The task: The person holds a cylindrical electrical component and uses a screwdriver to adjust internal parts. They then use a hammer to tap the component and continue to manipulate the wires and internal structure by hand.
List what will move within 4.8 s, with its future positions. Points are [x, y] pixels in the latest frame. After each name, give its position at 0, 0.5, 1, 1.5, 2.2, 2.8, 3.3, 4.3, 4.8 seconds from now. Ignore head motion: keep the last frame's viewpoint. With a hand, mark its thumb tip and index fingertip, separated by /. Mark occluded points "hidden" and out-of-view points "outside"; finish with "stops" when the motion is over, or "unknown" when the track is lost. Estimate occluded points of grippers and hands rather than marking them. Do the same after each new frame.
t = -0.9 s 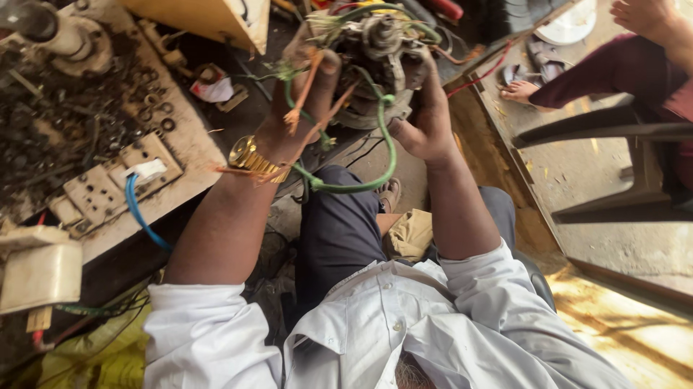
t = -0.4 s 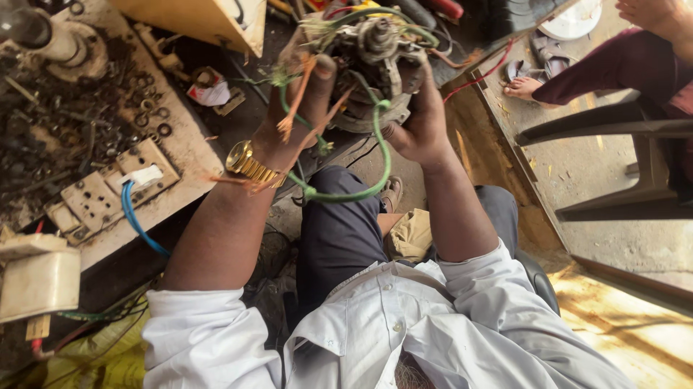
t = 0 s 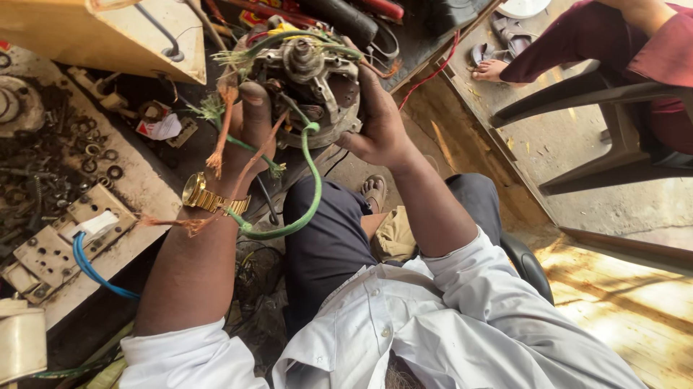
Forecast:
metal electric motor with green and copper wires: [307, 86] [326, 75] [328, 76] [330, 76] [328, 77] [322, 77] [302, 94] [326, 68] [327, 60]
left hand: [260, 96]/[260, 60] [279, 82]/[271, 36] [280, 89]/[278, 28] [282, 85]/[284, 44] [280, 86]/[286, 36] [279, 82]/[289, 33] [252, 95]/[259, 64] [286, 70]/[290, 49] [284, 63]/[278, 16]
right hand: [334, 133]/[349, 54] [352, 120]/[359, 50] [360, 116]/[359, 62] [354, 123]/[366, 58] [352, 125]/[358, 60] [353, 123]/[359, 55] [336, 138]/[348, 52] [340, 119]/[353, 45] [358, 98]/[364, 25]

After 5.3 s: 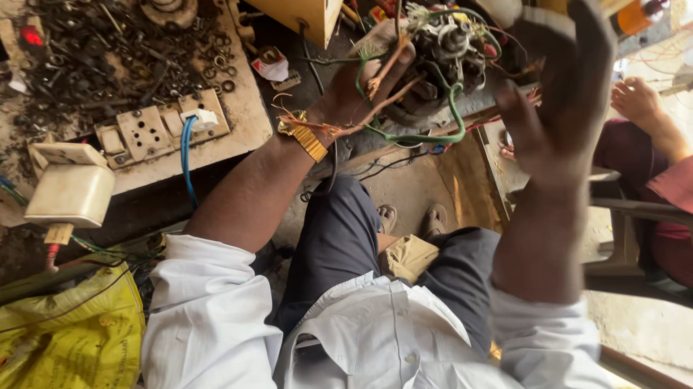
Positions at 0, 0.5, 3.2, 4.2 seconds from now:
metal electric motor with green and copper wires: [435, 63] [453, 53] [415, 67] [415, 67]
left hand: [407, 60]/[406, 65] [421, 89]/[410, 8] unknown
right hand: [502, 94]/[567, 9] [538, 34]/[540, 19] [426, 167]/[432, 145] [504, 79]/[498, 79]

